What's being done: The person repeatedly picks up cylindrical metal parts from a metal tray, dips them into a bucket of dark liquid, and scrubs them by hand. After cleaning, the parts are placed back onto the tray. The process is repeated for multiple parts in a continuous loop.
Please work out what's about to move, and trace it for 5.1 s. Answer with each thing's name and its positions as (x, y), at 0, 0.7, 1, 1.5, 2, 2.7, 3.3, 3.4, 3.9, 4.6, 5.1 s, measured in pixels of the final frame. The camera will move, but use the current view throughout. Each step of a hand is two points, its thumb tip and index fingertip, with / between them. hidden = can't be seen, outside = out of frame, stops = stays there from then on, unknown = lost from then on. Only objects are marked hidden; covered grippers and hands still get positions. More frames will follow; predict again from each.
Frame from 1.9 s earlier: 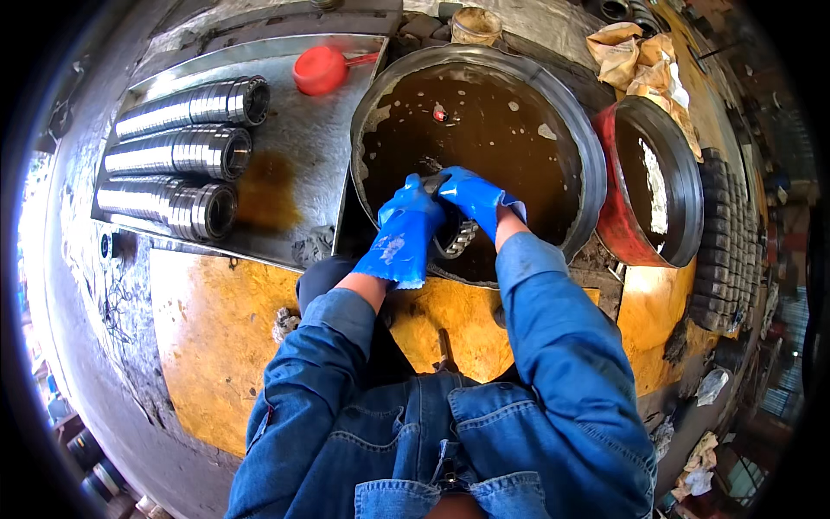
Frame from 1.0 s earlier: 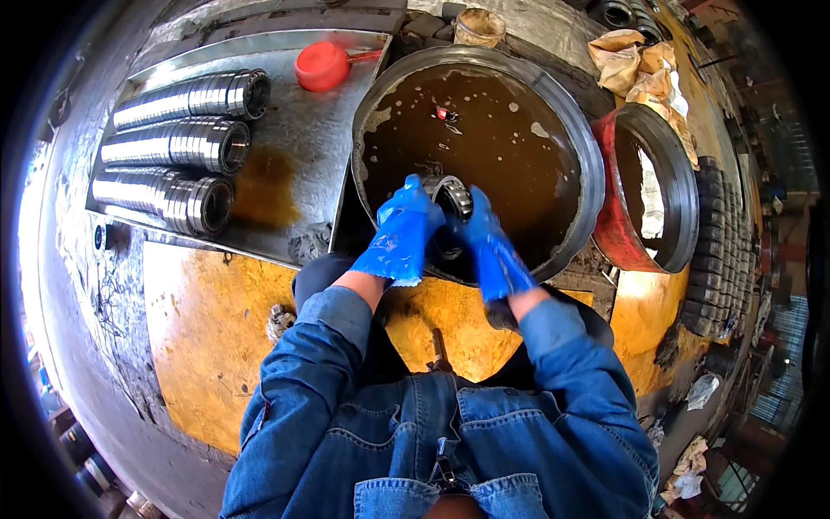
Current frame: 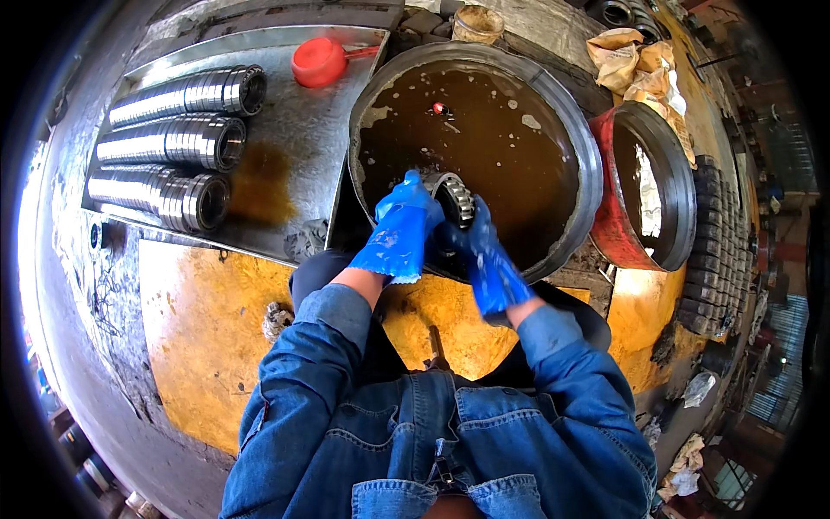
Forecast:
right hand: (449, 207)/(470, 190) (441, 187)/(447, 166) (450, 205)/(466, 189) (445, 204)/(459, 189) (451, 208)/(460, 192) (446, 187)/(451, 174) (447, 183)/(449, 169) (443, 186)/(449, 169) (443, 189)/(450, 174) (448, 211)/(466, 193) (451, 217)/(470, 197)

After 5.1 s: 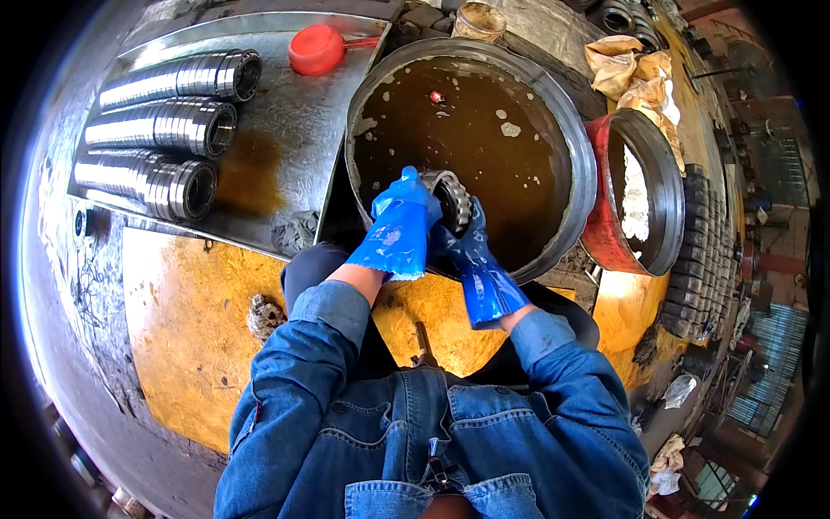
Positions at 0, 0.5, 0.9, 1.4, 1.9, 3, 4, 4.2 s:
steel roller bearing: (445, 205) (450, 205) (442, 209) (440, 210) (441, 210) (445, 207) (418, 209) (422, 206)
left hand: (430, 204)/(407, 179) (432, 203)/(409, 179) (437, 201)/(411, 176) (437, 201)/(410, 177) (433, 200)/(411, 176) (428, 201)/(408, 177) (399, 194)/(389, 172) (416, 193)/(399, 165)
right hand: (442, 213)/(461, 194) (441, 207)/(457, 188) (435, 192)/(437, 180) (438, 196)/(439, 180) (438, 192)/(440, 180) (437, 208)/(459, 188) (451, 247)/(451, 241) (448, 234)/(442, 218)

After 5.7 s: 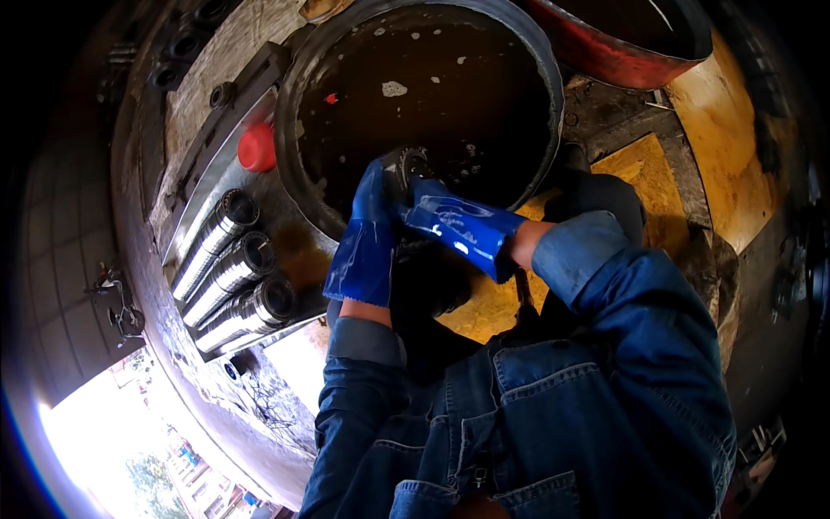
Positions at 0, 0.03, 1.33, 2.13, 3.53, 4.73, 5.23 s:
steel roller bearing: (407, 182) (414, 174) (428, 183) (404, 196) (410, 195) (391, 200) (305, 210)
left hand: (373, 160)/(392, 155) (369, 162)/(388, 155) (433, 154)/(440, 132) (426, 168)/(421, 142) (416, 137)/(439, 125) (402, 154)/(424, 137) (298, 189)/(318, 164)
right hand: (390, 206)/(404, 188) (390, 210)/(405, 189) (474, 159)/(475, 145) (455, 179)/(464, 158) (443, 191)/(451, 165) (436, 176)/(449, 159) (420, 165)/(425, 152)

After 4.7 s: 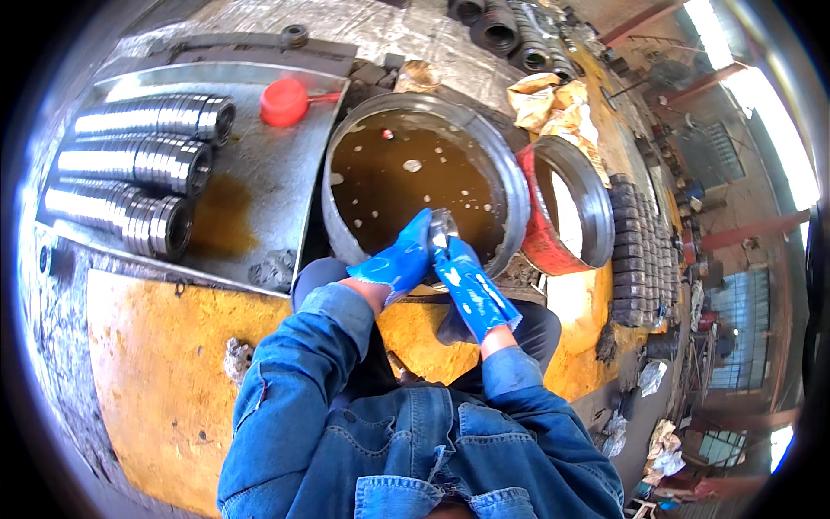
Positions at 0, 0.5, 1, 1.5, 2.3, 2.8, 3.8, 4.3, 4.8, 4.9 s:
steel roller bearing: (441, 232) (397, 186) (242, 212) (230, 240) (196, 241) (177, 231) (188, 222) stops
left hand: (433, 214)/(441, 215) (369, 168)/(400, 170) (233, 186)/(246, 193) (222, 212)/(230, 214) (222, 246)/(222, 228) (218, 236)/(216, 236) (346, 141)/(350, 139) (332, 143)/(337, 140) (334, 139)/(337, 138) (336, 138)/(340, 138)
right hand: (438, 242)/(443, 239) (431, 229)/(430, 224) (416, 268)/(415, 258) (411, 278)/(412, 265) (412, 272)/(414, 266) (405, 276)/(413, 259) (397, 205)/(402, 204) (357, 165)/(359, 168) (358, 216)/(366, 185) (367, 234)/(373, 200)

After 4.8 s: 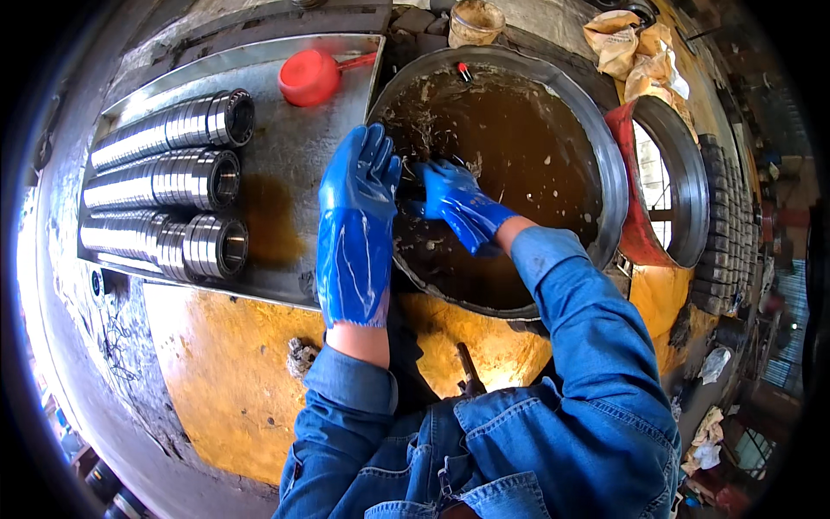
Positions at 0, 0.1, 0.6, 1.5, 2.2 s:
steel roller bearing: hidden hidden hidden (452, 230) (457, 214)
left hand: (353, 135)/(361, 127) (357, 131)/(365, 125) (373, 131)/(382, 125) (455, 177)/(426, 168) (460, 224)/(431, 203)
right hand: (412, 207)/(418, 164) (424, 230)/(428, 185) (474, 277)/(467, 268) (459, 265)/(459, 258) (455, 233)/(444, 230)

